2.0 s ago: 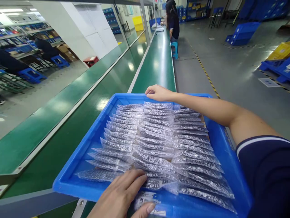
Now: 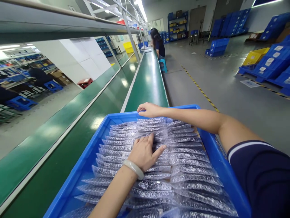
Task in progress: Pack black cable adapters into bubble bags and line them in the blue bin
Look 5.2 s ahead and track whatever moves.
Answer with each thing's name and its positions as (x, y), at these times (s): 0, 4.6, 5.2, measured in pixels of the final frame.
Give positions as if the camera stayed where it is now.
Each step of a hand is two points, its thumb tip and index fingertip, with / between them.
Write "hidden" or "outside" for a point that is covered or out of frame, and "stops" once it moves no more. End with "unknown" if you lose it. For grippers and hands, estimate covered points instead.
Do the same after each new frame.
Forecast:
blue plastic bin: (150, 167) (155, 217) outside

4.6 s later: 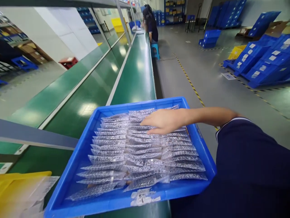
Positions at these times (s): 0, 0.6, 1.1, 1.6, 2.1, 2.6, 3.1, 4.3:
blue plastic bin: (138, 151) (144, 150) (152, 149) (145, 122) stops

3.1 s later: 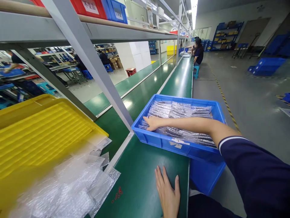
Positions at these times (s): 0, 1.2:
right hand: (146, 131)/(144, 119) (187, 163)/(179, 160)

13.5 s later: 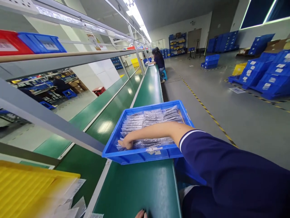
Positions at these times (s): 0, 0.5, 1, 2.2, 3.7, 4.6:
bunch of bubble-bagged adapters: hidden (125, 144) (126, 144) (149, 196) outside outside

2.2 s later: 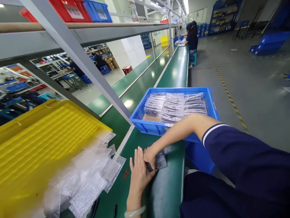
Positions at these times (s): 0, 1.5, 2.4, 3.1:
bunch of bubble-bagged adapters: (159, 160) (161, 177) (162, 176) (162, 179)
bunch of bubble-bagged adapters: (153, 108) (151, 109) (151, 110) (144, 153)
left hand: (152, 166)/(141, 150) (152, 194)/(152, 168) (155, 196)/(153, 171) (152, 196)/(152, 171)
right hand: (155, 170)/(141, 168) (152, 119)/(148, 100) (151, 121)/(147, 103) (148, 165)/(129, 150)

